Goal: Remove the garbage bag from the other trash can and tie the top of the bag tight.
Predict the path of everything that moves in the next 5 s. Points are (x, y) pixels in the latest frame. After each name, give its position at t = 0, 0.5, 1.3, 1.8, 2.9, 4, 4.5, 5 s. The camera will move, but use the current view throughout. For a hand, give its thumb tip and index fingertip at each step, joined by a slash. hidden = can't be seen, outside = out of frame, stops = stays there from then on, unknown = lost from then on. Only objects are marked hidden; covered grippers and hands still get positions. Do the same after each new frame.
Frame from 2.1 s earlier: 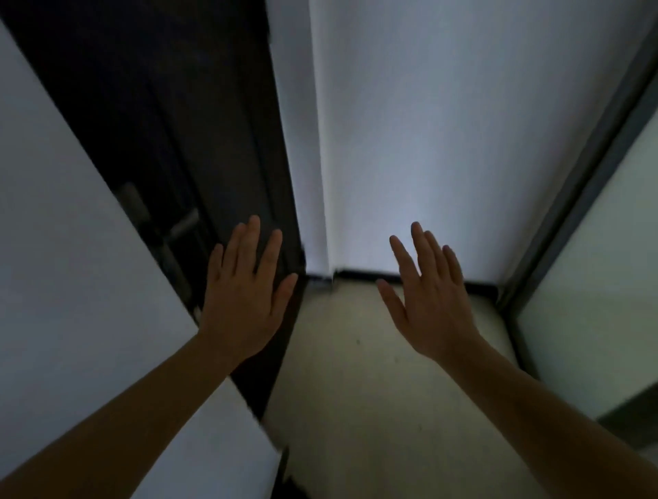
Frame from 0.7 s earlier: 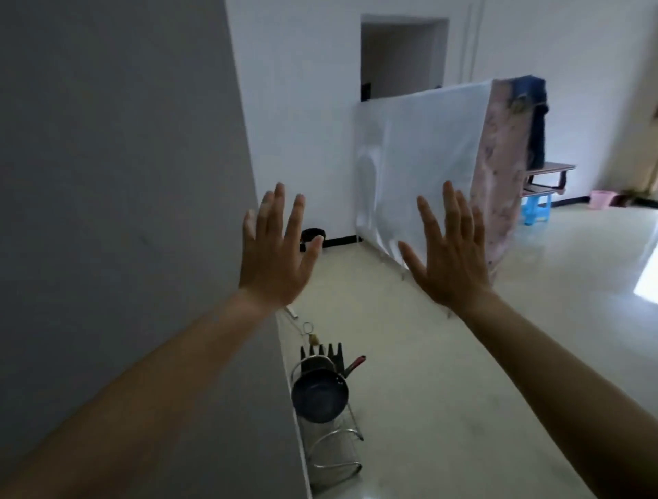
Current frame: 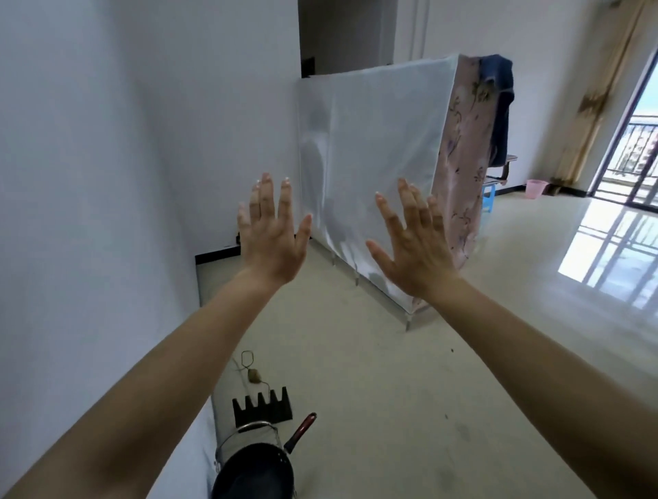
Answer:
left hand: (308, 216)/(284, 185) (332, 202)/(321, 188) (282, 158)/(272, 151) (267, 148)/(259, 144) (241, 158)/(237, 156) (237, 236)/(238, 244) (237, 231)/(244, 234) (244, 227)/(242, 228)
right hand: (370, 240)/(383, 193) (378, 209)/(386, 186) (306, 162)/(308, 149) (290, 150)/(293, 141) (261, 159)/(265, 154) (263, 229)/(267, 238) (265, 228)/(267, 234) (266, 222)/(270, 221)

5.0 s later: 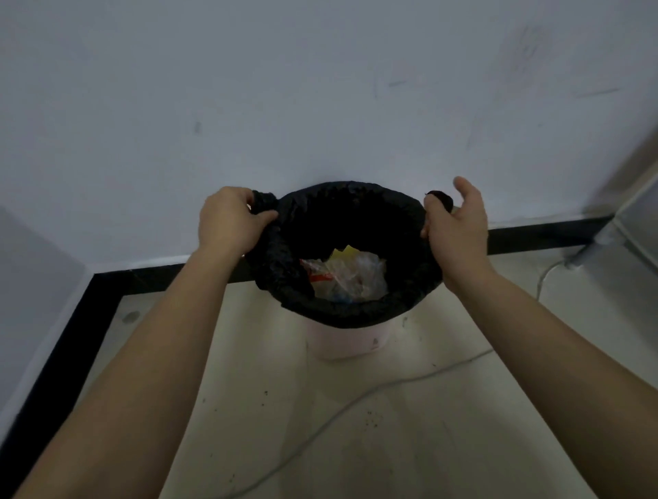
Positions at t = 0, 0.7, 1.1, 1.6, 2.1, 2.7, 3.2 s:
black plastic garbage bag: (344, 254) (338, 263) (348, 277) (360, 245) (368, 288) (352, 291) (338, 247)
left hand: (275, 206)/(263, 210) (228, 207)/(232, 231) (345, 185)/(333, 207) (276, 134)/(273, 159) (295, 159)/(314, 185) (266, 255)/(264, 262) (269, 242)/(256, 240)
right hand: (429, 196)/(453, 180) (405, 252)/(416, 264) (398, 259)/(413, 274) (475, 113)/(458, 100) (401, 249)/(436, 244) (405, 295)/(444, 289) (408, 185)/(407, 210)

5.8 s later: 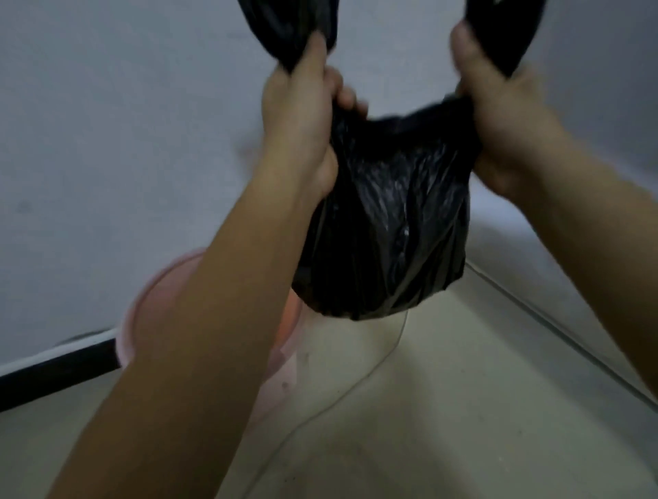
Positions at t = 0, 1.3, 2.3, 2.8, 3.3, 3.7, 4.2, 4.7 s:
black plastic garbage bag: (389, 211) (427, 400) (426, 395) (427, 392) (418, 379) (405, 376) (401, 376) (406, 382)
left hand: (321, 49)/(328, 63) (387, 306)/(395, 313) (411, 319)/(412, 342) (403, 320)/(428, 325) (368, 303)/(388, 297) (396, 331)/(373, 324) (387, 329)/(384, 332) (376, 324)/(366, 334)
right hand: (468, 53)/(464, 71) (430, 356)/(438, 366) (438, 326)/(425, 294) (474, 257)/(481, 280) (456, 295)/(473, 310) (444, 320)/(442, 309) (423, 335)/(426, 334) (422, 320)/(425, 364)

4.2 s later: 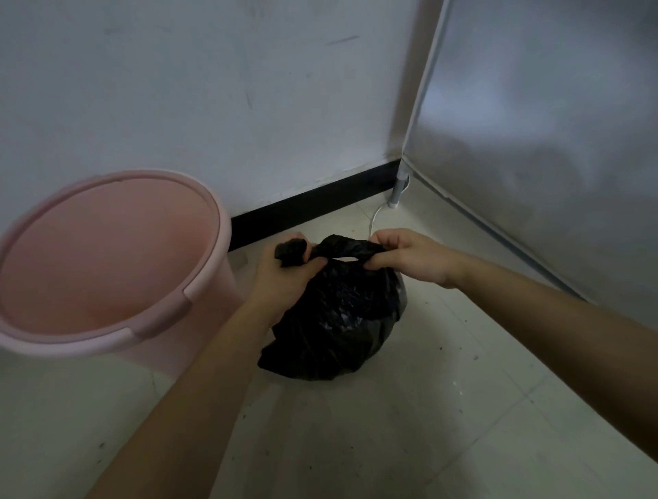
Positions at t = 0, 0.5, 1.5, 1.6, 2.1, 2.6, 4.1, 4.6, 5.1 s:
black plastic garbage bag: (337, 311) (342, 316) (348, 318) (348, 316) (348, 314) (347, 311) (369, 310) (348, 310) (347, 310)
left hand: (323, 259)/(313, 263) (310, 256)/(296, 267) (316, 257)/(315, 244) (318, 257)/(318, 244) (319, 250)/(313, 246) (313, 246)/(310, 242) (331, 258)/(340, 264) (329, 284)/(325, 299) (325, 285)/(327, 303)
right hand: (364, 264)/(366, 262) (362, 246)/(364, 295) (363, 266)/(366, 275) (368, 255)/(373, 260) (376, 246)/(369, 251) (380, 234)/(377, 224) (386, 282)/(388, 261) (366, 281)/(367, 284) (364, 277)/(365, 294)

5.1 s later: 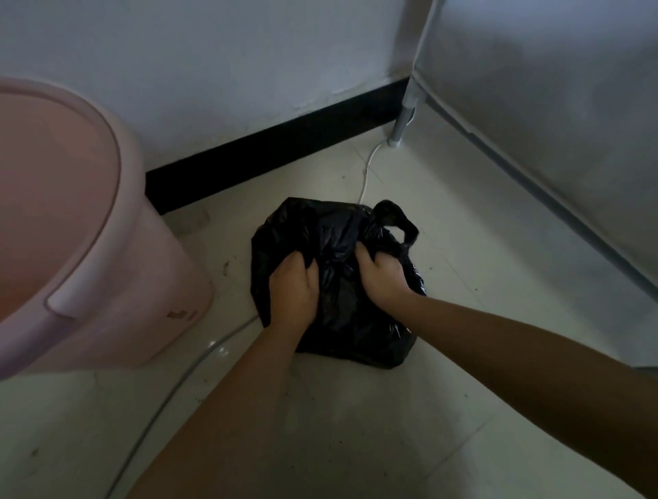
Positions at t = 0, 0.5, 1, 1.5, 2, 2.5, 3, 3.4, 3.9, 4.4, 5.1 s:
black plastic garbage bag: (337, 283) (358, 286) (355, 273) (368, 305) (370, 319) (369, 309) (361, 321) (350, 336) (348, 341) (348, 346) (353, 333)
left hand: (308, 253)/(312, 274) (315, 234)/(357, 259) (274, 211)/(306, 251) (284, 240)/(278, 221) (251, 200)/(268, 221) (342, 294)/(273, 264) (276, 241)/(306, 250) (314, 287)/(311, 246) (299, 240)/(299, 263) (256, 205)/(331, 251) (304, 252)/(318, 249)
right hand: (359, 241)/(359, 261) (403, 213)/(409, 229) (419, 158)/(390, 160) (365, 189)/(376, 231) (341, 243)/(352, 248) (380, 224)/(383, 253) (369, 239)/(377, 266) (353, 268)/(357, 271) (339, 283)/(351, 281) (374, 169)/(349, 197) (436, 165)/(390, 195)

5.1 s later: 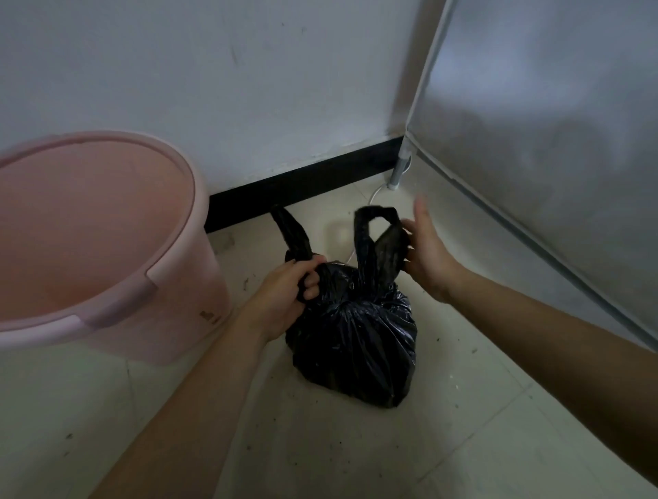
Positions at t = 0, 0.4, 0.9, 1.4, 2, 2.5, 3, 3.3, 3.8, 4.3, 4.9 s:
left hand: (316, 264)/(327, 262) (303, 260)/(319, 270) (327, 251)/(339, 256) (315, 262)/(304, 263) (329, 272)/(336, 274) (328, 259)/(360, 285) (313, 257)/(329, 278) (327, 269)/(297, 279) (344, 306)/(310, 287) (310, 277)/(303, 290) (314, 280)/(306, 289)
right hand: (417, 199)/(385, 223) (377, 240)/(370, 242) (344, 288)/(352, 302) (364, 271)/(369, 289) (343, 299)/(352, 303) (342, 218)/(337, 233) (388, 207)/(376, 211) (400, 227)/(400, 230) (378, 299)/(350, 261) (341, 316)/(352, 302) (351, 319)/(348, 302)

